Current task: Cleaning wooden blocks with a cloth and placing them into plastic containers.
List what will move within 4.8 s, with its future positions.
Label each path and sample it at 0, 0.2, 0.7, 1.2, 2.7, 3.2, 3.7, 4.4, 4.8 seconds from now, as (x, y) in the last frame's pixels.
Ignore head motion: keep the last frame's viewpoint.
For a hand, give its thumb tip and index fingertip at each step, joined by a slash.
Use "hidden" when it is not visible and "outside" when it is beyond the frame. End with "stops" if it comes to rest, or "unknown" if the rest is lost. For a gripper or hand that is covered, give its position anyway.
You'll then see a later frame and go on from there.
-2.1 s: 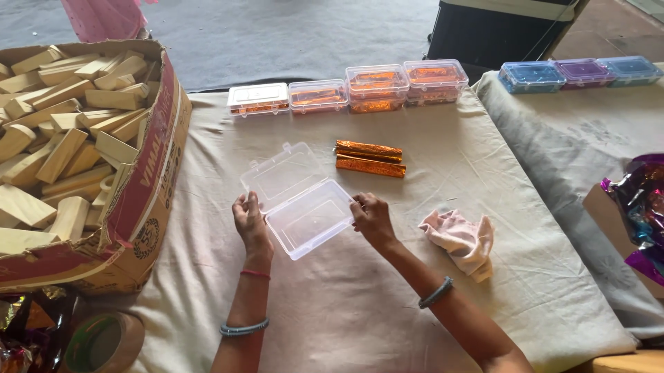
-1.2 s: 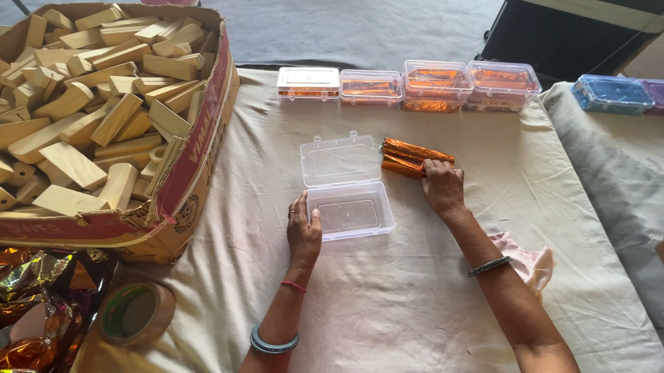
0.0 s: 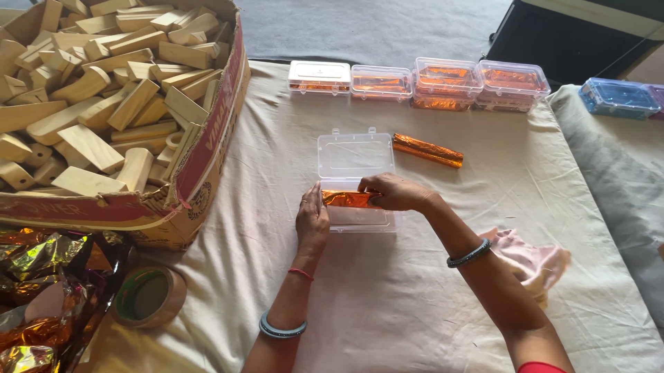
left hand: (321, 206)/(318, 182) (324, 201)/(319, 181) (324, 205)/(330, 185) (323, 205)/(326, 182) (332, 205)/(327, 197) (335, 206)/(328, 197) (336, 207)/(327, 185) (338, 208)/(329, 181) (338, 208)/(328, 188)
right hand: (368, 203)/(359, 193) (370, 199)/(362, 190) (365, 194)/(355, 183) (381, 200)/(378, 181) (384, 185)/(386, 181) (383, 187)/(384, 184) (367, 200)/(365, 180) (370, 195)/(367, 180) (366, 194)/(361, 182)

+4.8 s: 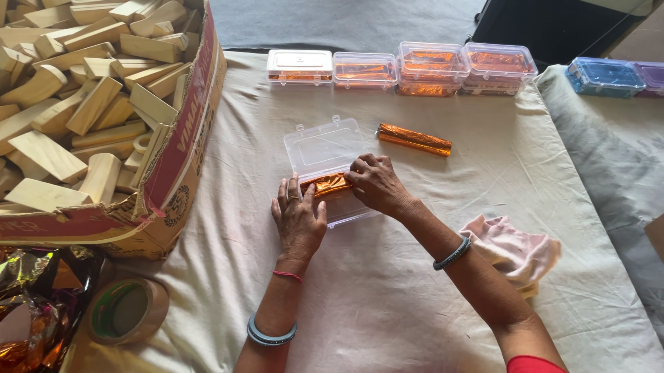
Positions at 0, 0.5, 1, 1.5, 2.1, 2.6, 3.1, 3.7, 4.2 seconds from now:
orange foil-wrapped block: (331, 185) (333, 192) (338, 199) (338, 188) stops
orange foil-wrapped block: (414, 140) (414, 140) (414, 140) (414, 140) (414, 140) (414, 140) (410, 138) (400, 161) (342, 211)
left hand: (323, 205)/(311, 185) (328, 206)/(320, 181) (330, 211)/(318, 204) (326, 205)/(310, 197) (318, 204)/(311, 201) (316, 203)/(309, 193) (310, 198)/(301, 185) (300, 198)/(295, 176) (309, 196)/(305, 179)
right hand: (351, 189)/(345, 177) (355, 199)/(347, 177) (356, 202)/(349, 186) (359, 196)/(354, 172) (363, 184)/(365, 179) (368, 187)/(369, 180) (421, 142)/(422, 134) (413, 168)/(408, 157) (358, 209)/(351, 200)

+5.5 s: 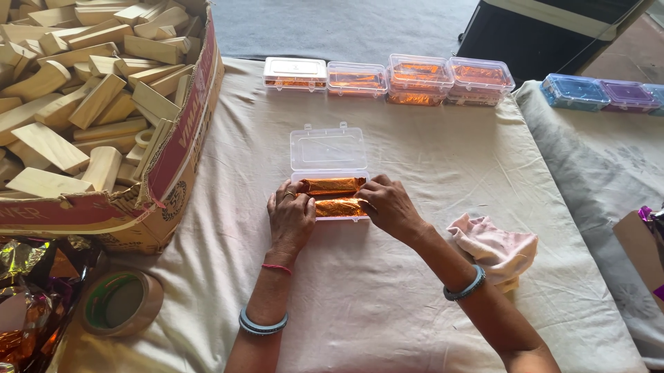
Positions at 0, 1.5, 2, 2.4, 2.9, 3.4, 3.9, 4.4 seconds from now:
clear plastic container with hinged lid: (331, 191) (331, 195) (330, 193) (330, 196) (332, 196) (332, 196) (355, 187) (358, 189)
orange foil-wrapped block: (332, 185) (332, 185) (332, 185) (332, 185) (332, 191) (349, 179) stops
orange foil-wrapped block: (338, 208) (334, 214) (336, 213) (335, 215) (336, 214) (352, 201) stops
left hand: (311, 200)/(310, 200) (323, 208)/(307, 202) (308, 207)/(305, 208) (309, 205)/(305, 203) (306, 205)/(307, 192) (302, 197)/(293, 180) (336, 211)/(314, 182) (330, 207)/(318, 183)
right hand: (359, 205)/(357, 199) (359, 209)/(359, 199) (376, 207)/(359, 208) (370, 206)/(366, 204) (370, 200)/(368, 199) (372, 189)/(374, 178) (396, 171)/(402, 161) (417, 141)/(402, 144)

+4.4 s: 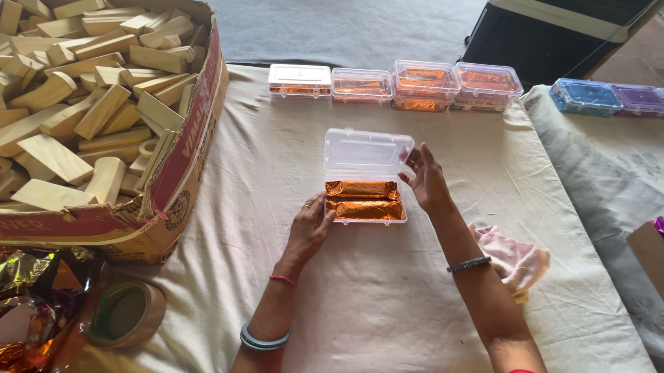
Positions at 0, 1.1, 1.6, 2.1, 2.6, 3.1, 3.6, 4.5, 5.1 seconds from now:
clear plastic container with hinged lid: (364, 195) (369, 200) (367, 196) (368, 195) (352, 117) (334, 66) (316, 79) (323, 72) (374, 76)
orange foil-wrapped block: (361, 190) (400, 191) (401, 186) (401, 185) (375, 105) (351, 54) (328, 69) (332, 63) (378, 69)
orange foil-wrapped block: (364, 209) (389, 207) (390, 204) (391, 205) (370, 122) (348, 68) (326, 81) (329, 76) (376, 80)
left hand: (336, 213)/(323, 188) (332, 212)/(328, 194) (331, 212)/(318, 187) (329, 209)/(333, 208) (306, 129)/(311, 135) (290, 77)/(295, 81) (273, 86)/(275, 93) (273, 85)/(275, 91) (331, 89)/(327, 94)
right hand: (424, 146)/(409, 149) (396, 201)/(402, 182) (395, 202)/(398, 186) (398, 202)/(398, 187) (411, 202)/(412, 193) (402, 211)/(404, 198) (399, 215)/(400, 204) stops

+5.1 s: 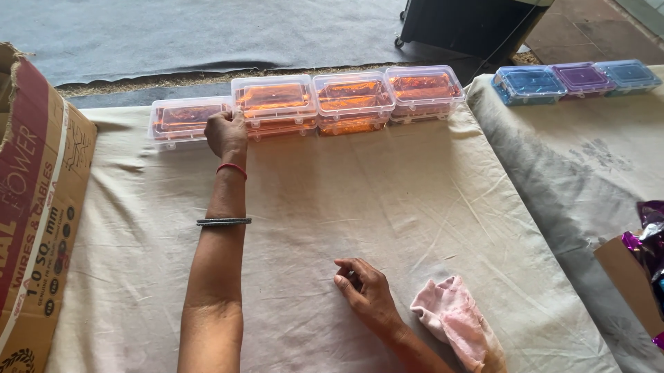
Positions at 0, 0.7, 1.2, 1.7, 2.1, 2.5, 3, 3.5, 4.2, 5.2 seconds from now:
clear plastic container with hinged lid: (274, 99) (272, 117) stops
orange foil-wrapped block: (273, 93) (271, 111) stops
orange foil-wrapped block: (276, 107) (275, 123) stops
pink cloth: (456, 322) (456, 322) (456, 322) (456, 322) (459, 314) (451, 268) (404, 244) (409, 251) (408, 252) (326, 290)
flat wooden block: outside outside outside outside outside outside outside outside (260, 326) (305, 328)
left hand: (238, 110)/(237, 117) (221, 145)/(203, 125) (231, 249)/(218, 218) (243, 342)/(227, 308) (256, 333)/(244, 299) (254, 336)/(244, 302) outside/(235, 336) outside (258, 309)/(238, 279) (312, 312)/(293, 267)
right hand: (337, 278)/(336, 263) (337, 278)/(336, 264) (335, 277)/(336, 262) (345, 308)/(340, 289) (450, 342)/(460, 294) (456, 283)/(456, 260) (399, 271)/(409, 243) (407, 275)/(415, 248) (414, 279)/(413, 254) (337, 305)/(326, 296)

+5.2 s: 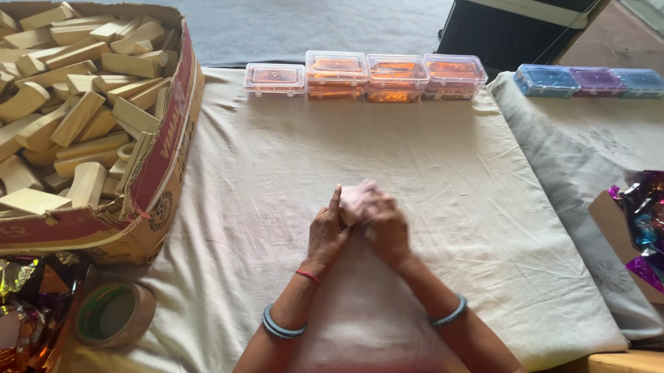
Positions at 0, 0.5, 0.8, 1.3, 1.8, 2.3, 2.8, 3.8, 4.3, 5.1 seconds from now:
pink cloth: (360, 201) (365, 193) (371, 194) (353, 199) (362, 192) (363, 194) (372, 192) (369, 194) (367, 195) (340, 209)
flat wooden block: (345, 216) (353, 210) (359, 215) (353, 214) (349, 214) (348, 209) (353, 207) (345, 201) (342, 204) (352, 196)
left hand: (346, 224)/(336, 183) (351, 218)/(346, 195) (358, 222)/(345, 210) (351, 225)/(342, 222) (351, 222)/(340, 221) (353, 221)/(346, 201) (352, 219)/(345, 201) (330, 198)/(338, 197) (335, 200)/(341, 198) (329, 203)/(345, 202)
right hand: (367, 215)/(359, 208) (368, 211)/(370, 200) (388, 204)/(386, 190) (357, 222)/(351, 212) (367, 215)/(361, 205) (373, 217)/(366, 199) (377, 210)/(371, 195) (383, 210)/(375, 200) (374, 211)/(366, 201) (342, 231)/(339, 220)

